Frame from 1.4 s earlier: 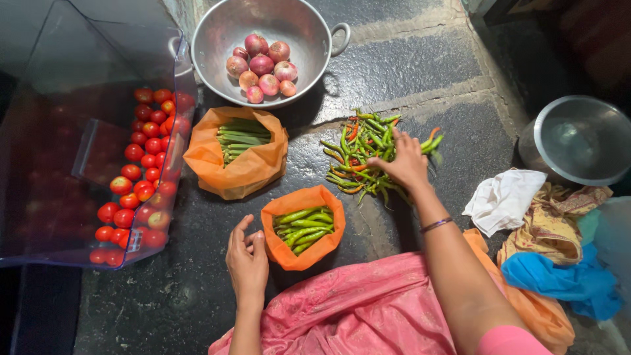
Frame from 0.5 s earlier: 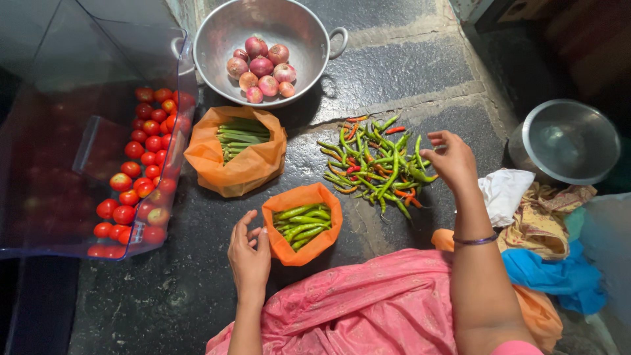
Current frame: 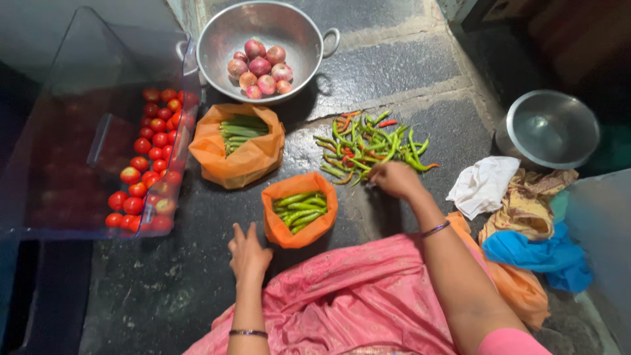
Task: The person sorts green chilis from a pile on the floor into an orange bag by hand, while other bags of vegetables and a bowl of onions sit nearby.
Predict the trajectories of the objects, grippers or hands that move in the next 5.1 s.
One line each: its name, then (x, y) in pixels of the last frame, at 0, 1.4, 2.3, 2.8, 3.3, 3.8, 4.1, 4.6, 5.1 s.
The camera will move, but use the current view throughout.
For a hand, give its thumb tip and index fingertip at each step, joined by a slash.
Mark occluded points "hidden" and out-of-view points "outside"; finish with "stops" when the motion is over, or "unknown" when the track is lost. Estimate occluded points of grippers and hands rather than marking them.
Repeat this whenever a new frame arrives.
orange bag of green chilis: (300, 210) (306, 197) (314, 196) (317, 197) (320, 196) (322, 198) (317, 201) (318, 207) (319, 206)
left hand: (269, 250)/(250, 223) (289, 217)/(262, 195) (282, 206)/(270, 195) (305, 220)/(284, 185) (302, 224)/(289, 187) (290, 226)/(305, 205) (299, 225)/(303, 203) (303, 228)/(295, 190) (296, 228)/(291, 195)
right hand: (375, 177)/(370, 176) (313, 194)/(314, 188) (347, 164)/(352, 169) (345, 170)/(352, 165) (350, 177)/(360, 169) (363, 179)/(331, 152) (347, 181)/(321, 156) (334, 228)/(315, 210) (351, 218)/(328, 172)

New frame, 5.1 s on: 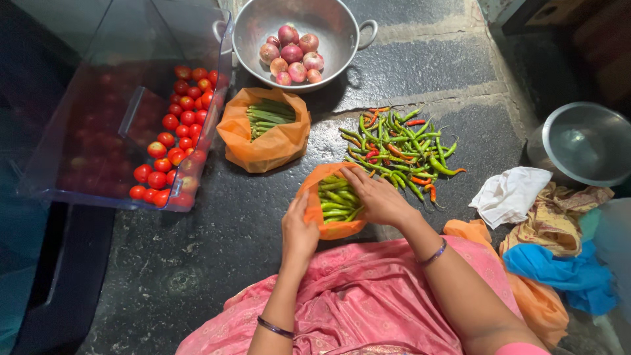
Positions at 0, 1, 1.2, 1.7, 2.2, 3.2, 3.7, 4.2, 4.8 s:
thick curved green chili: (440, 168) (440, 168) (440, 168) (440, 168) (435, 159) (328, 195) (325, 200) hidden hidden
left hand: (309, 220)/(306, 188) (300, 203)/(304, 202) (299, 205)/(301, 202) (301, 206)/(312, 198) (301, 203)/(312, 196) (299, 205)/(308, 192) (298, 205)/(305, 192) (324, 214)/(320, 201) (311, 210)/(308, 196)
right hand: (365, 215)/(345, 167) (359, 220)/(336, 172) (365, 198)/(346, 179) (361, 210)/(356, 200) (433, 170)/(439, 161) (336, 204)/(335, 198) (337, 204)/(334, 183) (378, 194)/(370, 179) (337, 210)/(330, 199)

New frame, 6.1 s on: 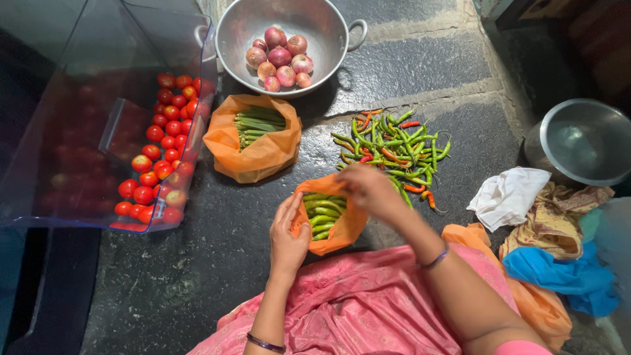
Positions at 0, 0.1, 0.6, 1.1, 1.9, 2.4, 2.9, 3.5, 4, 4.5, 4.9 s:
straight green chili: hidden hidden (389, 138) (386, 136) (318, 201) (317, 200) (325, 193) (313, 205) (319, 193) (319, 194) hidden
right hand: (345, 192)/(337, 182) (372, 163)/(368, 155) (392, 155)/(388, 132) (395, 138)/(400, 133) (332, 202)/(333, 197) (334, 199)/(336, 195) (345, 184)/(345, 182) (324, 200)/(326, 198) (336, 192)/(336, 191) (339, 198)/(337, 194) (363, 204)/(347, 183)

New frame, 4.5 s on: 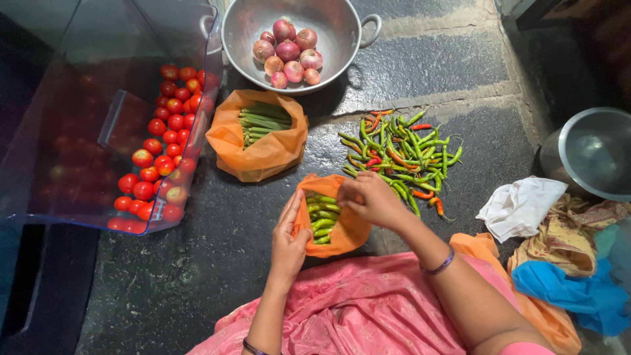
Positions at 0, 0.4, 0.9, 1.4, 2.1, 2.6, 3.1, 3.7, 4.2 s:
long slender green chili: hidden hidden hidden hidden (399, 157) (393, 169) (324, 215) (364, 192) (327, 215)
right hand: (344, 205)/(343, 201) (368, 211)/(352, 188) (337, 208)/(331, 200) (383, 158)/(377, 152) (405, 155)/(409, 156) (414, 148)/(416, 143) (342, 204)/(350, 202) (389, 186)/(395, 182) (350, 210)/(356, 203)

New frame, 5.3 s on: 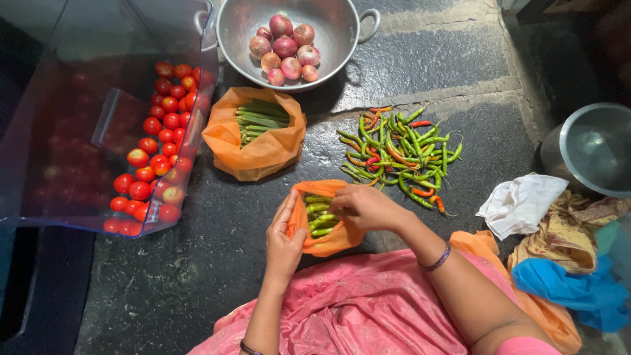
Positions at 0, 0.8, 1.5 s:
right hand: (342, 217)/(335, 212) (322, 216)/(323, 212) (358, 211)/(341, 173)

